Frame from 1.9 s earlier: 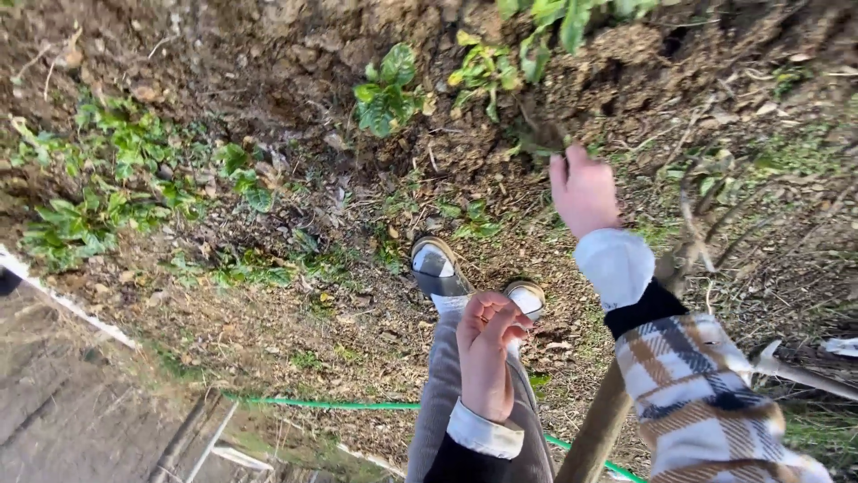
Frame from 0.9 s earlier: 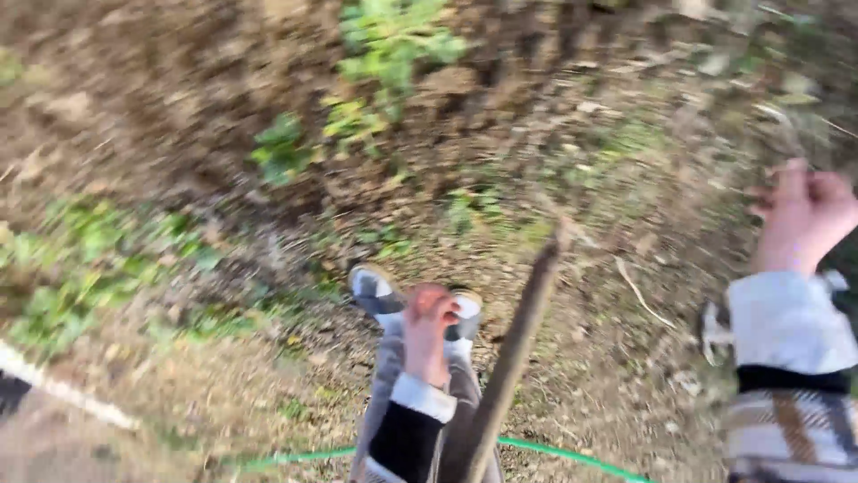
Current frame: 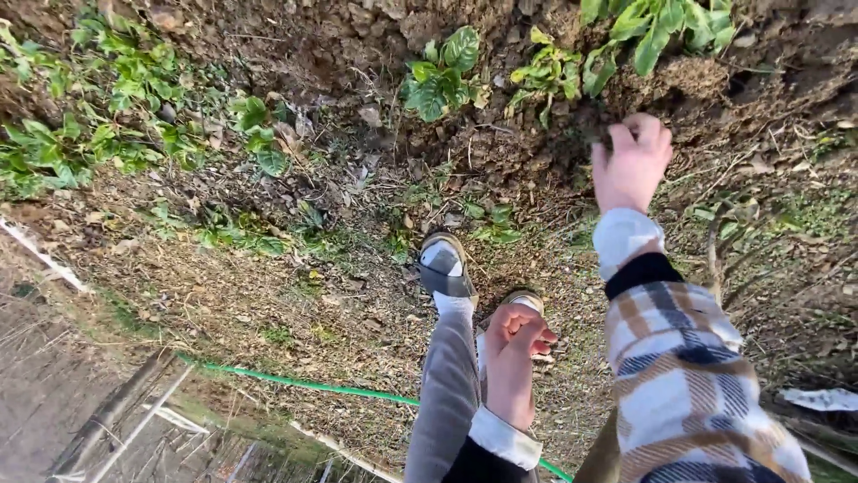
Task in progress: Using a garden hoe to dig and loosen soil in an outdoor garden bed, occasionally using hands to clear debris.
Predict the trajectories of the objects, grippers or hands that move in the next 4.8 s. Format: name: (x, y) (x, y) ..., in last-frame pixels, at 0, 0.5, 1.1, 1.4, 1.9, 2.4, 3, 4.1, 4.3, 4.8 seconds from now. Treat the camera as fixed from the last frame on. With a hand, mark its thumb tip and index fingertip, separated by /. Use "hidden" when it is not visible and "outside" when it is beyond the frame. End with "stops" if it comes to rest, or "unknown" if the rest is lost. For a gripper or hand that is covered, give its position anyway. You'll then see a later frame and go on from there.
small weed with muddy roots: (593, 138) (621, 155) (718, 206) outside hidden hidden hidden hidden hidden hidden
brown soil clod: hidden hidden hidden hidden hidden (564, 8) outside hidden hidden hidden
left hand: (540, 324)/(538, 320) (549, 323)/(549, 320) (566, 335)/(568, 331) (567, 341)/(572, 334) (572, 335)/(578, 330) (545, 325)/(543, 322) (536, 314)/(537, 308) (511, 303)/(509, 303) (510, 303)/(507, 299) (476, 295)/(472, 292)
right hand: (598, 141)/(612, 133) (624, 155)/(634, 141) (745, 237)/(752, 232) outside (722, 190)/(771, 153) (536, 76)/(536, 39) (546, 12)/outside (469, 94)/(478, 82) (458, 97)/(468, 96) (370, 128)/(362, 80)

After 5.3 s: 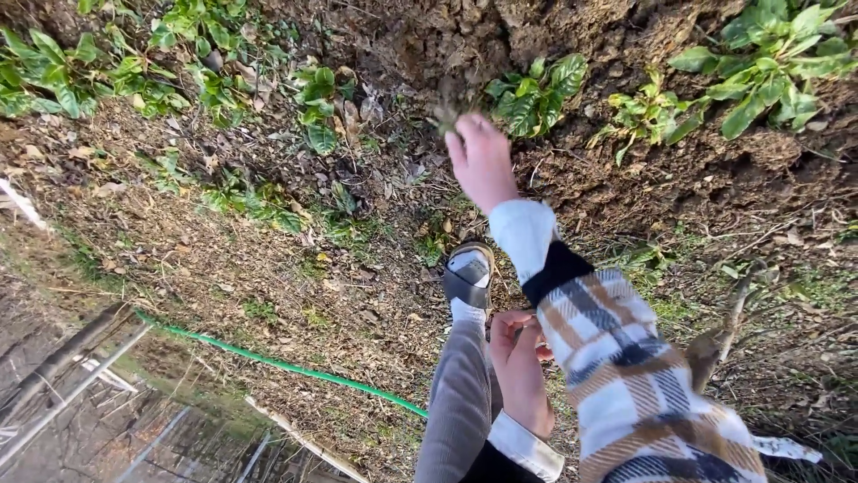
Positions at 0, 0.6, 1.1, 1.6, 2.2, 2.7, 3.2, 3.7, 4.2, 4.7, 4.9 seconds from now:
garden fork with long wooden handle: (702, 356) (702, 356) outside outside outside outside outside outside outside outside outside
small tuft of weeds and debris: (449, 118) (679, 270) outside outside hidden hidden hidden hidden hidden hidden hidden
left hand: (536, 328)/(532, 323) (645, 440)/(602, 391) outside outside outside outside outside outside outside outside outside
right hand: (449, 131)/(452, 141) (668, 256)/(671, 245) outside outside outside outside outside outside outside outside outside

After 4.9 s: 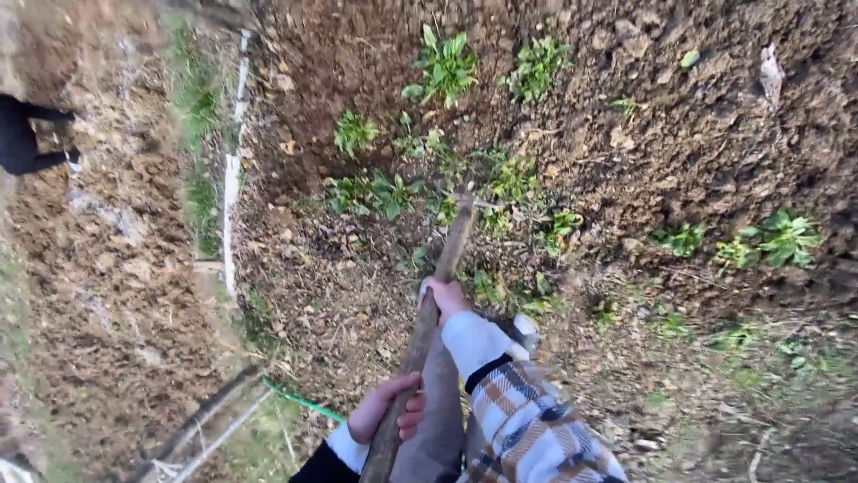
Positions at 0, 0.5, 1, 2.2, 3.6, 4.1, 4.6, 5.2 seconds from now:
garden fork with long wooden handle: (421, 338) (400, 308) (403, 291) (411, 237) (441, 269) (454, 267) (444, 268) (419, 284)
left hand: (419, 374)/(419, 388) (399, 322)/(387, 345) (408, 291)/(397, 309) (403, 273)/(387, 283) (417, 367)/(417, 355) (433, 369)/(420, 364) (417, 383)/(409, 375) (400, 385)/(384, 385)
right hand: (427, 284)/(430, 290) (414, 247)/(419, 249) (421, 229)/(424, 234) (417, 212)/(431, 217) (433, 246)/(442, 244) (450, 244)/(469, 244) (441, 248)/(461, 246) (421, 250)/(443, 247)

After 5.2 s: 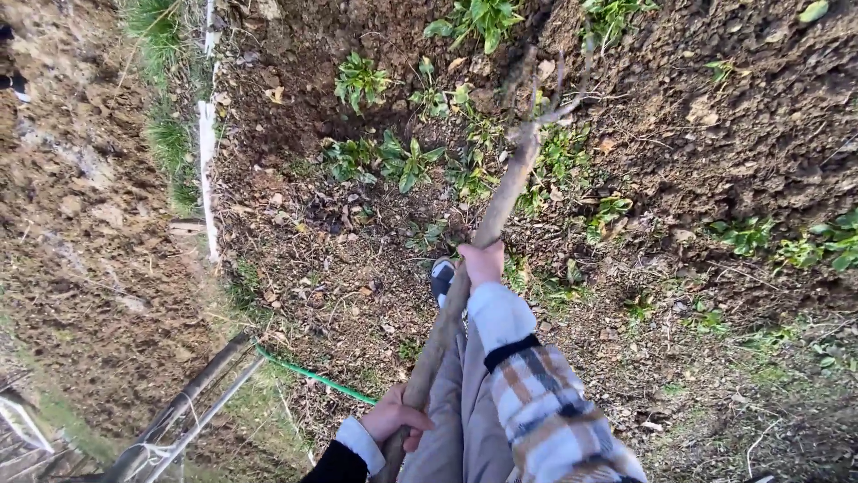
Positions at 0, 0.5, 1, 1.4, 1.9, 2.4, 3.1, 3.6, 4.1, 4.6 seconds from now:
garden fork with long wooden handle: (456, 298) (435, 312) (393, 335) (397, 340) (383, 331) (336, 331) (339, 313) (330, 313) (318, 321) (335, 276)
left hand: (437, 428)/(416, 428) (409, 462)/(395, 448) outside/(365, 447) (392, 452)/(370, 451) (381, 417)/(357, 429) (325, 415)/(299, 420) (328, 373)/(303, 375) (315, 364)/(292, 364) (285, 405)/(276, 397) (320, 336)/(306, 327)
right hand: (457, 252)/(481, 245) (433, 268)/(454, 262) (396, 276)/(406, 280) (405, 256)/(410, 261) (384, 265)/(398, 269) (348, 258)/(361, 265) (357, 242)/(375, 246) (356, 240)/(367, 244) (333, 262)/(343, 265) (352, 221)/(359, 228)

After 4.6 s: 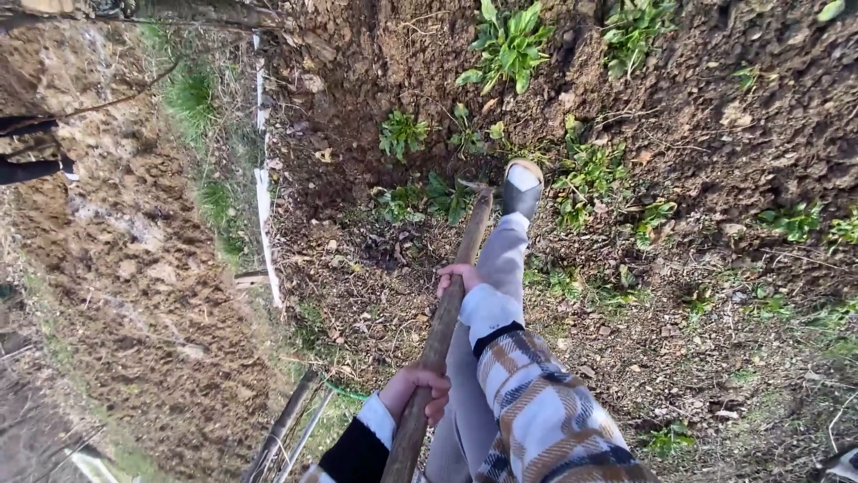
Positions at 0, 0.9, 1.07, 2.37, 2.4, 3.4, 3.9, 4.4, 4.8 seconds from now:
garden fork with long wooden handle: (441, 329) (454, 291) (450, 291) (479, 279) (479, 278) (513, 263) (511, 234) (513, 259) (520, 283)
left hand: (451, 388)/(436, 381) (460, 345)/(450, 338) (454, 360)/(447, 351) (473, 376)/(470, 363) (474, 377)/(470, 363) (483, 396)/(480, 390) (500, 335)/(490, 332) (480, 404)/(488, 399) (477, 431)/(477, 424)
right hand: (437, 272)/(447, 279) (450, 244)/(452, 241) (445, 256)/(452, 254) (465, 267)/(469, 265) (465, 267)/(469, 265) (502, 263)/(528, 255) (514, 204)/(543, 177) (503, 270)/(541, 231) (503, 289)/(543, 266)

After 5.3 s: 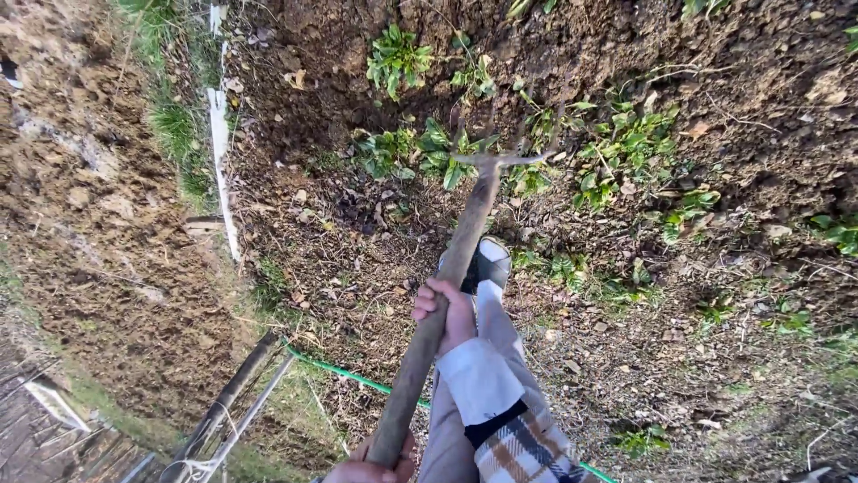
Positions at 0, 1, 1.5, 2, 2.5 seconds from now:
garden fork with long wooden handle: (440, 295) (441, 259) (424, 258) (572, 364) (612, 395)
left hand: (389, 476)/(413, 439) (431, 398)/(438, 367) (406, 416)/(423, 384) (557, 463)/(542, 457) outside/(556, 467)
right hand: (428, 282)/(433, 282) (437, 212)/(447, 221) (411, 209)/(419, 209) (558, 370)/(554, 357) (606, 356)/(611, 357)

